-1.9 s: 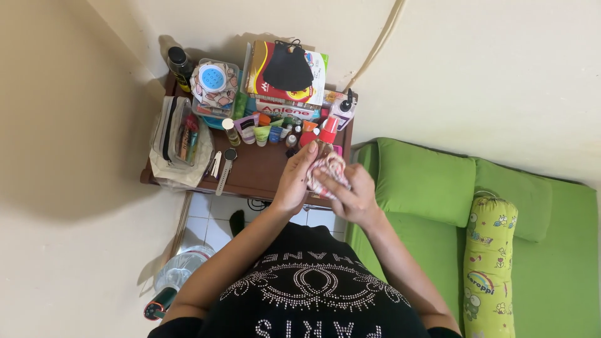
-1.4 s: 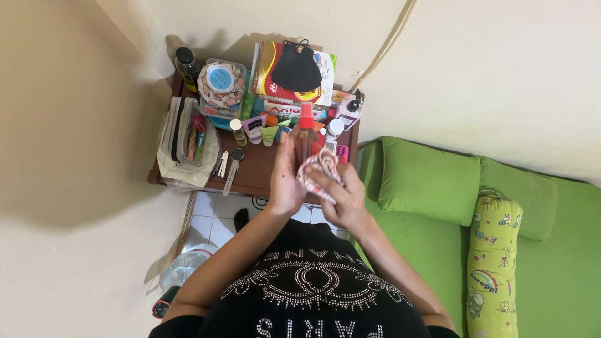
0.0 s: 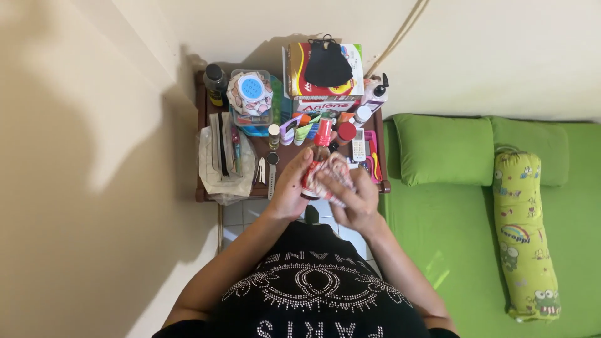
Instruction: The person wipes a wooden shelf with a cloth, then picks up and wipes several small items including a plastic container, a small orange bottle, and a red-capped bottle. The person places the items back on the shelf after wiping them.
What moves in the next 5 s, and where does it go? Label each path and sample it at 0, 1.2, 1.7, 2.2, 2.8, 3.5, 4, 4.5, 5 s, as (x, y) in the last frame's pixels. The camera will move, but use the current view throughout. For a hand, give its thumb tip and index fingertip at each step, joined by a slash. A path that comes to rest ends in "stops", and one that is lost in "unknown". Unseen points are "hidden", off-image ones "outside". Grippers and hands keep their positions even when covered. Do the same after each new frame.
red-capped spray bottle: (317, 160) (332, 153) (341, 137) (360, 141) (380, 155) (358, 147) (318, 146) (303, 153) (301, 147)
red and white checked cloth: (332, 176) (350, 139) (363, 166) (382, 173) (399, 131) (378, 145) (338, 176) (323, 151) (315, 178)
left hand: (305, 152)/(326, 137) (315, 136)/(336, 133) (330, 117)/(350, 121) (342, 126)/(366, 125) (365, 138)/(379, 136) (341, 133)/(362, 128) (300, 129)/(327, 129) (292, 133)/(313, 127) (285, 124)/(321, 121)
right hand: (328, 193)/(318, 176) (349, 156)/(347, 130) (360, 181)/(352, 166) (379, 183)/(371, 177) (393, 152)/(392, 131) (376, 163)/(369, 149) (345, 187)/(330, 174) (323, 168)/(316, 145) (316, 193)/(301, 179)

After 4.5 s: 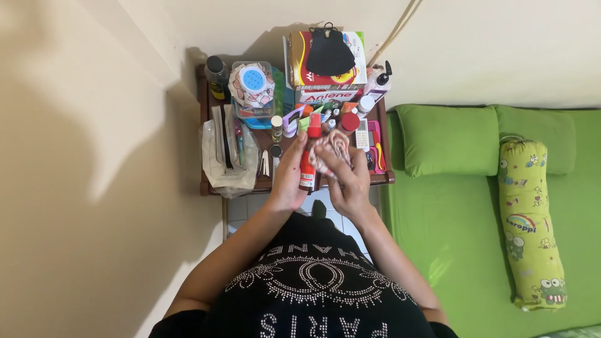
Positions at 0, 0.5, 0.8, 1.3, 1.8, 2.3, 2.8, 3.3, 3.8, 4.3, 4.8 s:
red-capped spray bottle: (310, 155) (307, 149) (317, 156) (321, 151) (326, 164) (330, 158) (328, 146) (329, 134) (363, 131) (357, 122) (372, 129)
red and white checked cloth: (330, 152) (322, 180) (338, 142) (324, 171) (356, 154) (345, 163) (334, 162) (327, 165) (390, 128) (381, 161) (395, 118)
left hand: (298, 136)/(319, 129) (291, 127)/(327, 123) (308, 140)/(330, 138) (306, 139)/(316, 143) (309, 147)/(324, 151) (322, 149)/(316, 148) (319, 135)/(317, 139) (306, 120)/(322, 127) (347, 116)/(369, 117) (338, 115)/(363, 108) (360, 121)/(379, 108)
right hand: (330, 169)/(323, 147) (324, 194)/(308, 181) (331, 163)/(331, 137) (323, 187)/(311, 169) (354, 173)/(347, 152) (337, 165)/(335, 147) (332, 174)/(334, 147) (335, 182)/(324, 164) (384, 147)/(385, 128) (385, 171)/(376, 160) (399, 140)/(392, 121)

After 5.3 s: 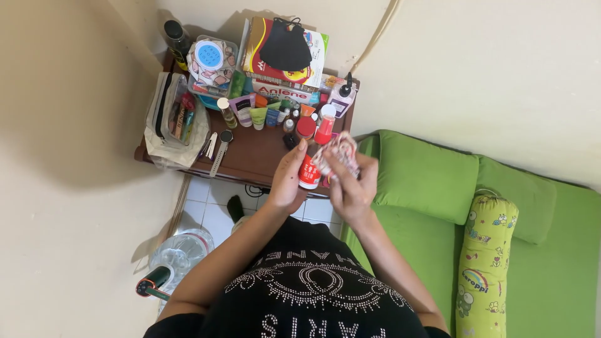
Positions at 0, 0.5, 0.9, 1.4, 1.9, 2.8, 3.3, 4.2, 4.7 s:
red-capped spray bottle: (316, 153) (296, 152) (277, 142) (234, 130) (216, 129) (224, 131) (225, 126) (253, 154) (294, 178)
red and white checked cloth: (337, 156) (318, 138) (292, 128) (259, 151) (255, 153) (264, 149) (259, 162) (270, 136) (307, 153)
left hand: (300, 143)/(321, 139) (279, 133)/(296, 129) (258, 122)/(276, 121) (217, 112)/(240, 122) (208, 115)/(227, 122) (204, 110)/(233, 123) (201, 112)/(239, 113) (251, 149)/(261, 124) (283, 162)/(311, 149)
right hand: (334, 173)/(327, 156) (316, 156)/(311, 135) (293, 149)/(280, 128) (260, 170)/(252, 150) (252, 171)/(251, 153) (262, 164)/(260, 147) (255, 183)/(245, 165) (284, 131)/(282, 111) (303, 163)/(304, 163)

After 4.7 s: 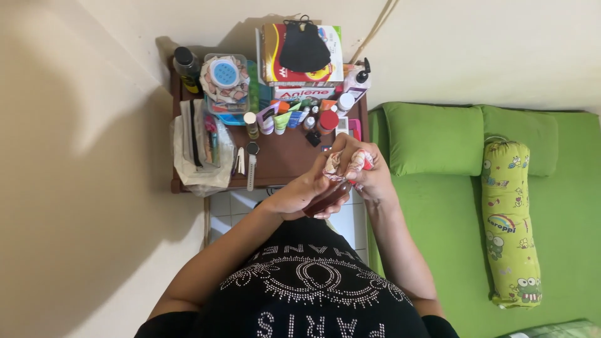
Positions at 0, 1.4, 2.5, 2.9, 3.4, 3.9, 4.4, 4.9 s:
red-capped spray bottle: (336, 190) (392, 142) (378, 141) (370, 138) (363, 137) (341, 140) (323, 149) (296, 149)
red and white checked cloth: (347, 164) (400, 121) (387, 125) (385, 127) (380, 126) (354, 128) (331, 178) (310, 182)
left hand: (327, 179)/(343, 157) (398, 156)/(379, 138) (392, 158)/(372, 131) (376, 153)/(366, 132) (374, 150)/(356, 125) (328, 150)/(336, 120) (301, 152)/(323, 131) (280, 141)/(302, 135)
right hand: (347, 176)/(344, 174) (411, 110)/(395, 102) (382, 127)/(378, 111) (377, 129)/(374, 118) (368, 133)/(371, 125) (345, 156)/(344, 135) (330, 192)/(322, 177) (317, 194)/(305, 180)

